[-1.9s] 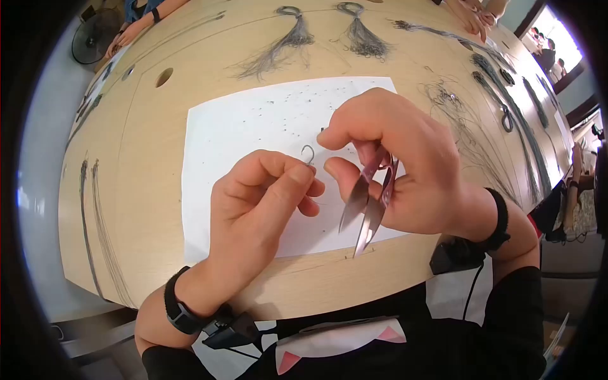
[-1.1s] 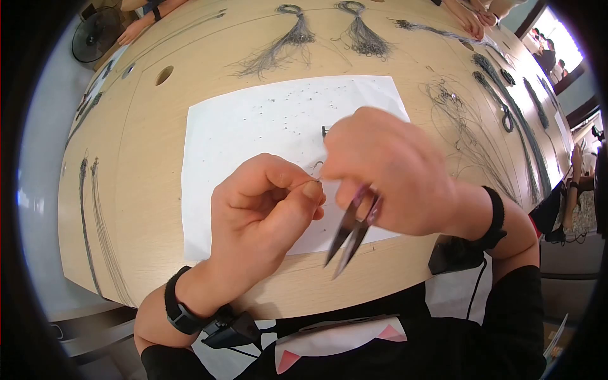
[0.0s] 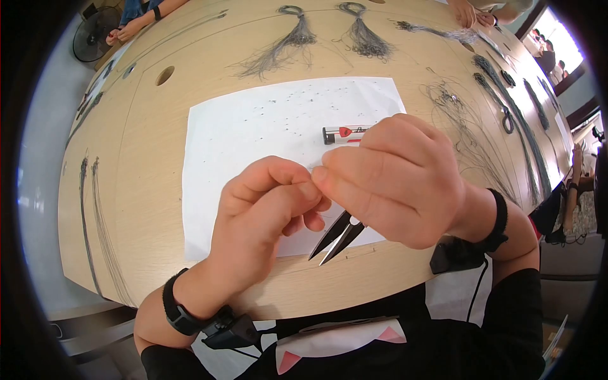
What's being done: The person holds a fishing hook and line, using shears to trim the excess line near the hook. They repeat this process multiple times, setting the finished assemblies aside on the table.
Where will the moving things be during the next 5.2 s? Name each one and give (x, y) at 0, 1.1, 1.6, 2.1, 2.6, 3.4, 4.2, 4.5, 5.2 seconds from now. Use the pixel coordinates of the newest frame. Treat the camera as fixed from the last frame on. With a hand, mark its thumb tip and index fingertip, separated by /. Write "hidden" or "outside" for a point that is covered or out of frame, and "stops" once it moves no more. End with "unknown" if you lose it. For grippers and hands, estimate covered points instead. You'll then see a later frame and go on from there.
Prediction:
pink-handled thread shears: (348, 226) (376, 175) (379, 164) (363, 186) (372, 167) (376, 161) (372, 162) stops
fishing hook with line: hidden (322, 181) (320, 168) (317, 178) (320, 170) stops
left hand: (305, 185)/(306, 179) (308, 194)/(322, 185) (305, 179)/(320, 181) (305, 180)/(315, 188) (307, 182)/(315, 176) (309, 183)/(317, 183) stops
right hand: (362, 196)/(343, 170) (345, 177)/(348, 177) (343, 166)/(348, 163) (342, 182)/(340, 178) (347, 181)/(347, 168) (340, 166)/(345, 167) stops

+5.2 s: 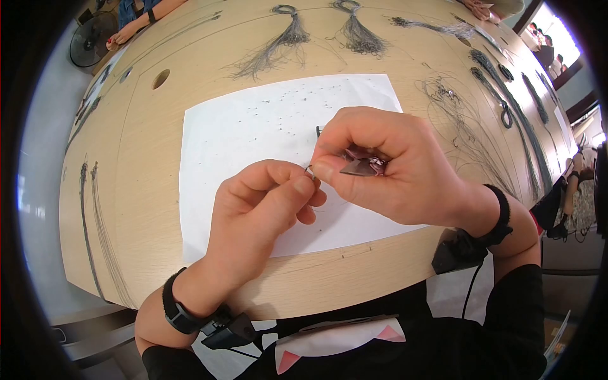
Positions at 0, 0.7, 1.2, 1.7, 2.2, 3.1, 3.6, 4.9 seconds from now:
pink-handled thread shears: (363, 162) (366, 163) (369, 167) (367, 158) (356, 164) (353, 160) (351, 170) (355, 167)
fishing hook with line: (311, 172) (313, 175) (319, 179) (314, 169) (310, 171) (310, 171) (320, 180) (313, 170)
left hand: (301, 180)/(310, 180) (306, 179)/(319, 184) (305, 185)/(321, 185) (309, 194)/(318, 180) (306, 191)/(310, 184) (305, 188)/(316, 184) (311, 194)/(323, 195) (302, 184)/(314, 183)
right hand: (333, 167)/(333, 167) (333, 170)/(336, 166) (335, 169)/(345, 170) (329, 161)/(332, 163) (324, 184)/(335, 173) (327, 178)/(331, 179) (334, 191)/(341, 179) (338, 181)/(333, 172)

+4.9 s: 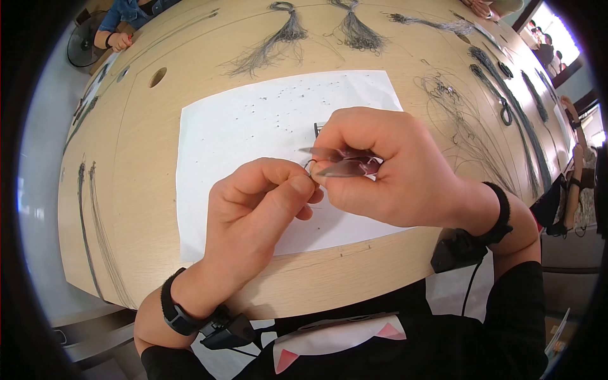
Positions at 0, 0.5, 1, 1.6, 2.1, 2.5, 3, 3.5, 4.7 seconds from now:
pink-handled thread shears: (353, 164) (355, 142) (352, 142) (351, 211) (367, 185) (357, 183) (365, 158) (357, 157) (362, 155)
left hand: (299, 182)/(311, 181) (290, 181)/(304, 188) (298, 186)/(311, 184) (296, 180)/(306, 182) (290, 180)/(297, 179) (300, 191)/(302, 187) (305, 192)/(311, 190) (305, 187)/(299, 176) (297, 173)/(310, 176)
right hand: (335, 179)/(330, 170) (327, 160)/(335, 165) (326, 156)/(333, 163) (343, 181)/(327, 170) (342, 172)/(335, 156) (336, 181)/(333, 171) (329, 167)/(332, 167) (321, 173)/(324, 166) (324, 161)/(326, 159)

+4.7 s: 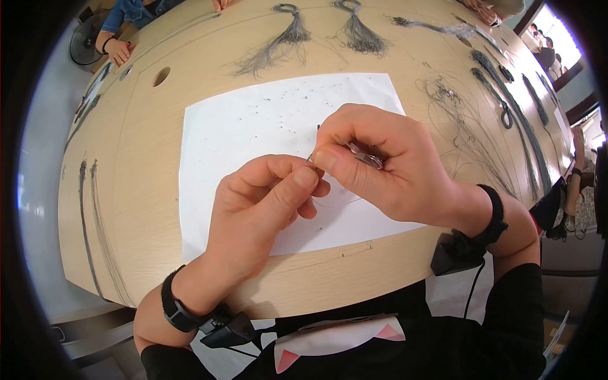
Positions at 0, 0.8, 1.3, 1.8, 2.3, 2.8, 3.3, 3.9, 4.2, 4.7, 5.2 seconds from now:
pink-handled thread shears: (365, 156) (353, 165) (416, 86) (423, 100) (401, 106) (404, 102) (394, 67) (401, 78) (407, 83) stops
fishing hook with line: (312, 161) (275, 128) hidden hidden (78, 186) (89, 167) hidden hidden hidden hidden hidden
fishing hook with line: hidden hidden hidden hidden hidden hidden hidden hidden hidden (410, 17) (345, 125)
left hand: (301, 174)/(314, 176) (271, 139)/(286, 137) unknown
right hand: (328, 161)/(330, 160) (318, 173)/(311, 149) (379, 83)/(375, 78) (391, 97)/(385, 97) (372, 104)/(370, 103) (382, 107)/(379, 105) (383, 81)/(376, 72) (406, 76)/(407, 73) (435, 66)/(435, 64) (412, 48)/(417, 24) (365, 130)/(357, 98)

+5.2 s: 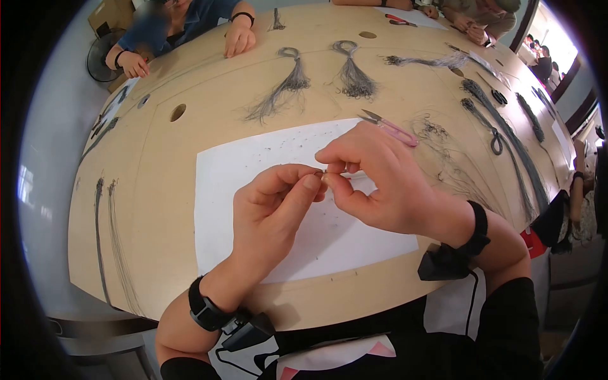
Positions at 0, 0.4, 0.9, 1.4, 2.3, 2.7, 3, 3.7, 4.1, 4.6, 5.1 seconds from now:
pink-handled thread shears: (391, 129) (391, 129) (391, 129) (391, 129) (386, 124) (384, 122) (386, 121) (346, 167) (347, 175) (337, 137) (335, 175)
fishing hook with line: (324, 174) (322, 174) (322, 177) (317, 178) (322, 176) (163, 236) (333, 186) (327, 197) (324, 193) (306, 169) (304, 172)
left hand: (313, 185)/(320, 174) (321, 188)/(325, 186) (320, 189)/(325, 189) (322, 187)/(329, 183) (317, 183)/(323, 190) (168, 262)/(170, 276) (326, 188)/(330, 199) (338, 202)/(339, 206) (333, 198)/(334, 202) (309, 179)/(315, 180) (307, 186)/(312, 174)
right hand: (341, 177)/(329, 155) (340, 173)/(336, 153) (339, 186)/(331, 176) (338, 176)/(330, 156) (346, 158)/(337, 143) (385, 117)/(389, 107) (387, 124)/(387, 113) (335, 189)/(339, 184) (335, 191)/(348, 185) (343, 146)/(342, 162) (329, 188)/(328, 175)

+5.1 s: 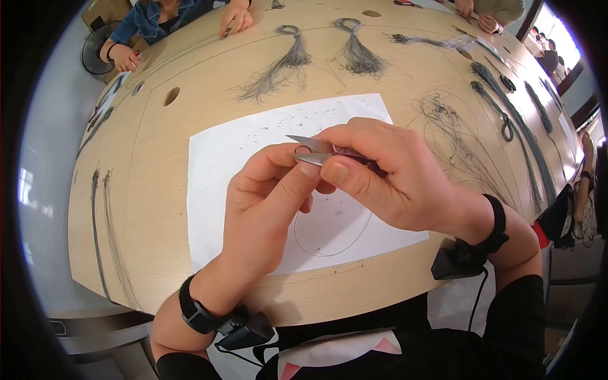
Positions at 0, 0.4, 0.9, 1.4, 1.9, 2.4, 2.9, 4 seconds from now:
pink-handled thread shears: (340, 156) (338, 161) (338, 161) (331, 161) (335, 143) (369, 139) (352, 158) (344, 163)
fishing hook with line: (303, 152) (306, 157) (309, 159) (309, 161) (308, 166) (314, 164) (297, 157) (306, 162)
left hand: (306, 169)/(312, 154) (297, 171)/(308, 155) (306, 180)/(311, 160) (303, 173)/(309, 159) (313, 177)/(315, 171) (320, 180)/(325, 174) (295, 167)/(303, 157) (307, 177)/(308, 169)
right hand: (333, 171)/(331, 156) (325, 189)/(335, 157) (324, 192)/(338, 163) (324, 193)/(342, 168) (332, 173)/(345, 161) (347, 166)/(336, 136) (337, 188)/(335, 154) (329, 189)/(333, 158)

